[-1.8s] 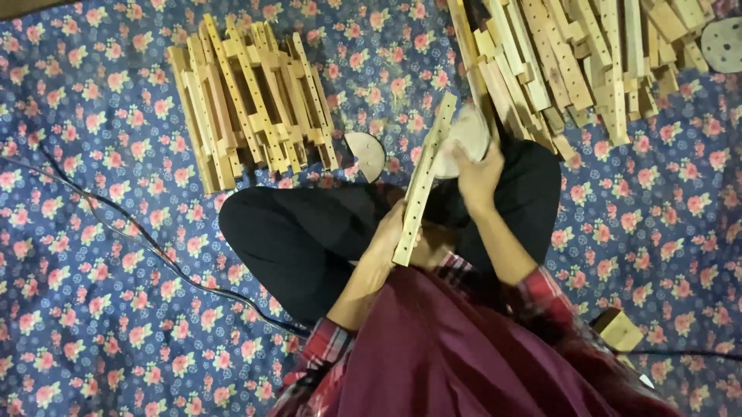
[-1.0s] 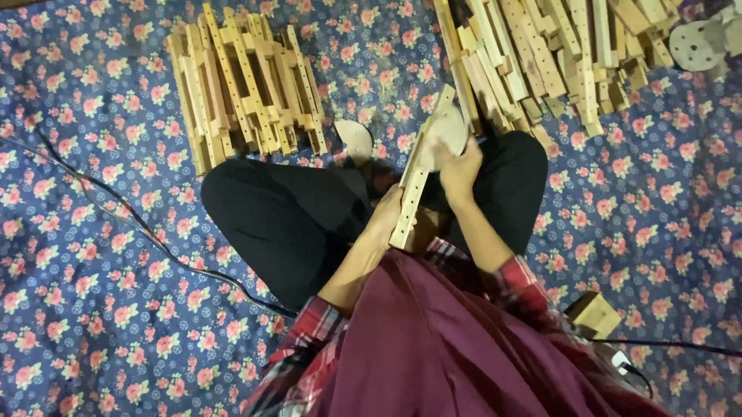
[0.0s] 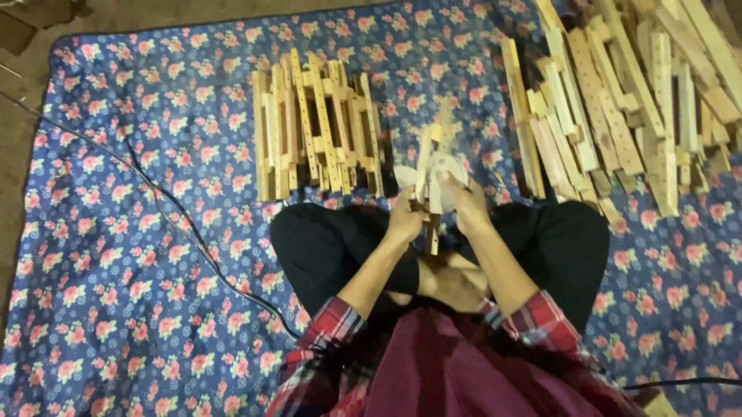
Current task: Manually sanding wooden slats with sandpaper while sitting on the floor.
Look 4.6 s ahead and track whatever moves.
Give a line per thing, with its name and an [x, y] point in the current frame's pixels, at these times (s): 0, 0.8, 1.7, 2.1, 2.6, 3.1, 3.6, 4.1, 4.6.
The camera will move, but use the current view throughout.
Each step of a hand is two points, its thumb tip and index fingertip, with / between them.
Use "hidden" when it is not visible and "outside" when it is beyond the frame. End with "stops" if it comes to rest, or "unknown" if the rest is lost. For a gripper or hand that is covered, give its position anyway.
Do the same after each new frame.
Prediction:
wooden slat assembly with drilled holes: [432, 176] [376, 121] [361, 127] stops
wooden slat assembly with drilled holes: [621, 70] [621, 70] [674, 69] [539, 122] [464, 132] [455, 145] [441, 168] [432, 167] [440, 166]
folded sandpaper disc: [446, 180] [385, 135] [625, 119] [527, 225] [531, 208] [492, 156] [538, 151] [523, 159] [527, 114]
left hand: [428, 213]/[418, 186] [379, 159]/[373, 151] [463, 200]/[464, 174] [486, 164]/[485, 156] [435, 159]/[435, 135] [442, 165]/[452, 148] [462, 181]/[452, 159] [456, 171]/[461, 140] [452, 161]/[460, 147]
right hand: [441, 169]/[449, 172] [380, 131]/[386, 134] [627, 130]/[642, 125] [520, 217]/[534, 236] [526, 208]/[534, 202] [471, 161]/[511, 153] [529, 153]/[538, 159] [499, 166]/[529, 160] [502, 117]/[554, 110]

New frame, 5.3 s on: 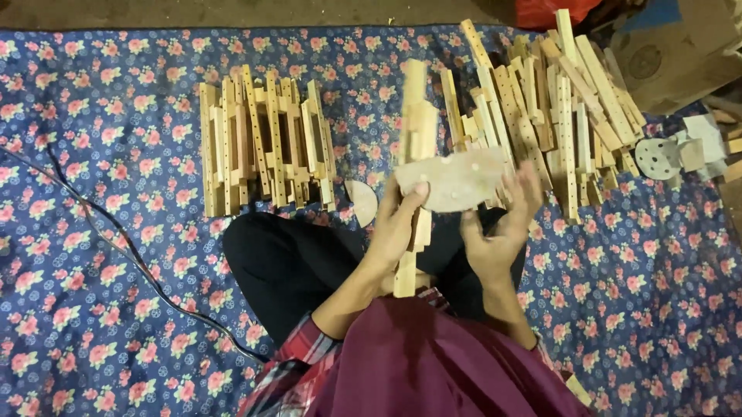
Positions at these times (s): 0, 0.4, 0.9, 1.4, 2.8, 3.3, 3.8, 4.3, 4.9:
wooden slat assembly with drilled holes: [416, 174] [428, 181] [434, 215] [422, 207] [450, 176] [455, 177] [455, 182] [456, 187] [460, 170]
folded sandpaper disc: [452, 180] [481, 179] [472, 179] [441, 210] [477, 153] [461, 200] [458, 199] [490, 165] [461, 201]
left hand: [424, 188]/[412, 167] [439, 206]/[416, 175] [437, 204]/[426, 200] [424, 198]/[415, 192] [428, 204]/[434, 208] [429, 202]/[432, 206] [424, 210]/[428, 213] [427, 217]/[431, 213] [421, 204]/[432, 213]
right hand: [465, 203]/[512, 170] [497, 174]/[474, 163] [452, 177]/[468, 181] [418, 217]/[438, 203] [469, 151]/[481, 153] [452, 205]/[462, 194] [453, 207]/[461, 199] [478, 170]/[494, 160] [444, 203]/[460, 198]

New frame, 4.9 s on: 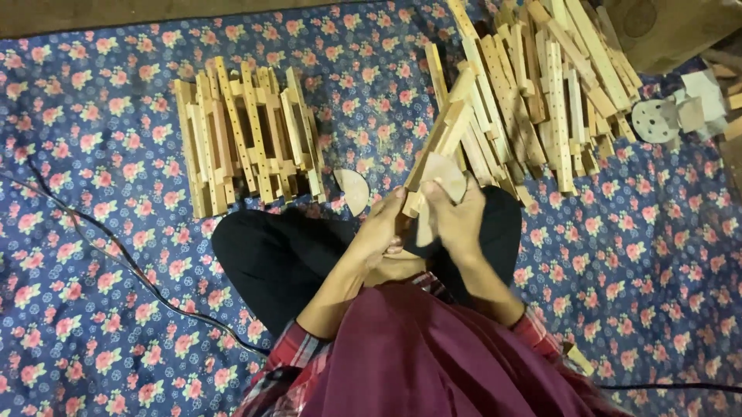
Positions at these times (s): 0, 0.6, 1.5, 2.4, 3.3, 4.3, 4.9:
wooden slat assembly with drilled holes: [438, 148] [434, 159] [435, 151] [438, 134] [446, 136] [438, 133] [444, 142]
folded sandpaper disc: [442, 182] [472, 128] [507, 112] [444, 179] [449, 188] [442, 197] [458, 166]
left hand: [400, 188]/[413, 196] [394, 191]/[410, 195] [403, 199]/[404, 183] [407, 202]/[406, 192] [416, 205]/[406, 196] [411, 194]/[403, 187] [419, 203]/[410, 192]
right hand: [424, 185]/[440, 179] [452, 128]/[469, 123] [505, 107]/[515, 100] [436, 186]/[451, 178] [431, 192]/[449, 181] [424, 199]/[446, 190] [441, 167]/[463, 164]

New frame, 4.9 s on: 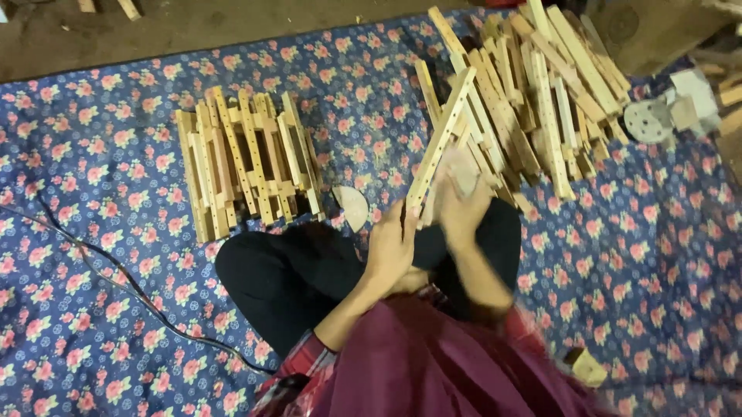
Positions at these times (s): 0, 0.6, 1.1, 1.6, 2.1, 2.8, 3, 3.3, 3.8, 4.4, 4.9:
wooden slat assembly with drilled holes: [442, 151] [447, 162] [446, 159] [449, 189] [454, 194] [457, 192] [456, 194] [457, 197] [456, 191] [446, 173] [445, 186]
folded sandpaper disc: [457, 174] [489, 122] [486, 131] [479, 187] [458, 191] [490, 166] [503, 147] [505, 144] [492, 161] [453, 194] [456, 184]
left hand: [419, 210]/[411, 200] [419, 216]/[412, 208] [430, 216]/[420, 203] [418, 217]/[432, 229] [425, 217]/[434, 236] [426, 227]/[446, 231] [428, 229]/[449, 231] [430, 229]/[450, 231] [428, 223]/[447, 230] [421, 209]/[435, 222] [418, 212]/[429, 229]
right hand: [441, 176]/[462, 171] [474, 122]/[489, 119] [470, 137]/[488, 125] [469, 183]/[478, 190] [441, 196]/[453, 198] [476, 159]/[490, 159] [491, 141]/[507, 142] [496, 134]/[520, 143] [478, 156]/[488, 156] [439, 190]/[445, 190] [442, 183]/[447, 186]

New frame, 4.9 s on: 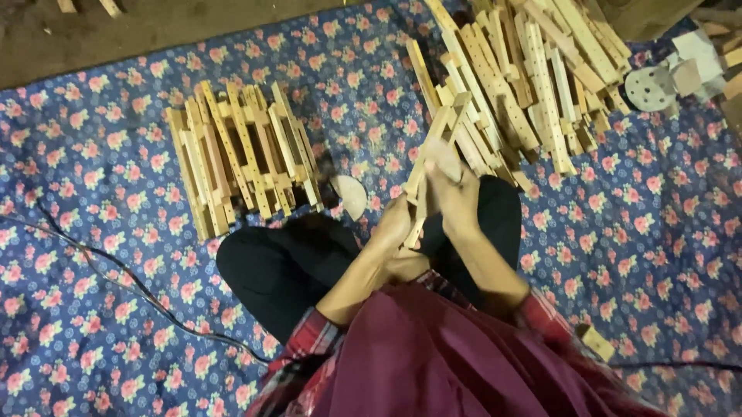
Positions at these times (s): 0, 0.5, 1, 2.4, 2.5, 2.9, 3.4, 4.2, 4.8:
wooden slat assembly with drilled holes: [432, 166] [424, 145] [419, 150] [420, 164] [413, 173] [415, 168] [417, 162] [413, 157] [435, 150]
folded sandpaper disc: [441, 162] [435, 160] [444, 118] [484, 87] [452, 116] [475, 86] [475, 79] [455, 96] [531, 75]
left hand: [407, 195]/[420, 211] [397, 175]/[402, 195] [399, 189]/[410, 205] [406, 207]/[383, 186] [402, 209]/[381, 191] [408, 209]/[379, 191] [408, 204]/[379, 187] [409, 197]/[379, 181] [422, 198]/[392, 176]
right hand: [425, 163]/[432, 166] [420, 163]/[425, 159] [422, 120]/[434, 122] [473, 92]/[496, 93] [458, 111]/[479, 110] [473, 94]/[492, 89] [473, 86]/[495, 86] [462, 102]/[480, 101] [509, 82]/[538, 77]

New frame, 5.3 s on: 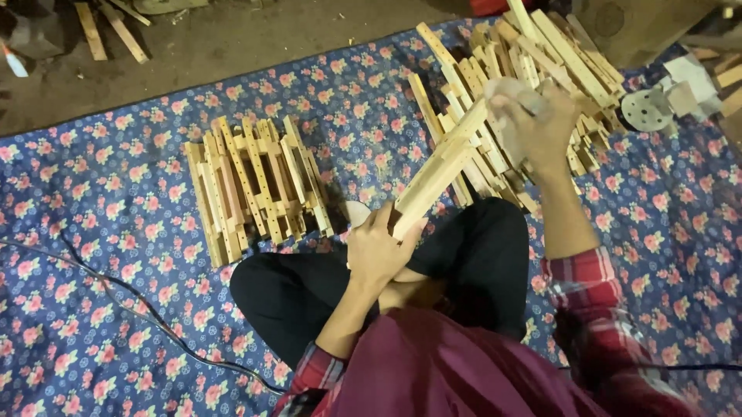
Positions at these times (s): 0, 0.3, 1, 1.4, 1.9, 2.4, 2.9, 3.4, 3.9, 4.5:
wooden slat assembly with drilled holes: [437, 176] [433, 177] [434, 182] [436, 186] [434, 186] [431, 186] [432, 180] [422, 165] [425, 163] [428, 166]
folded sandpaper disc: [512, 102] [501, 99] [541, 93] [474, 136] [473, 132] [470, 128] [492, 117] [440, 203] [444, 156] [449, 169]
left hand: [423, 222]/[393, 199] [422, 222]/[390, 200] [422, 228]/[394, 209] [425, 227]/[399, 212] [421, 229]/[394, 211] [418, 229]/[392, 210] [413, 221]/[396, 222] [409, 200]/[410, 210] [426, 206]/[409, 214] [431, 213]/[400, 200]
right hand: [492, 100]/[529, 111] [487, 105]/[519, 103] [528, 87]/[551, 101] [460, 141]/[493, 143] [473, 136]/[489, 137] [468, 127]/[490, 133] [483, 117]/[503, 126] [420, 203]/[439, 208] [439, 168]/[446, 160] [435, 174]/[438, 168]

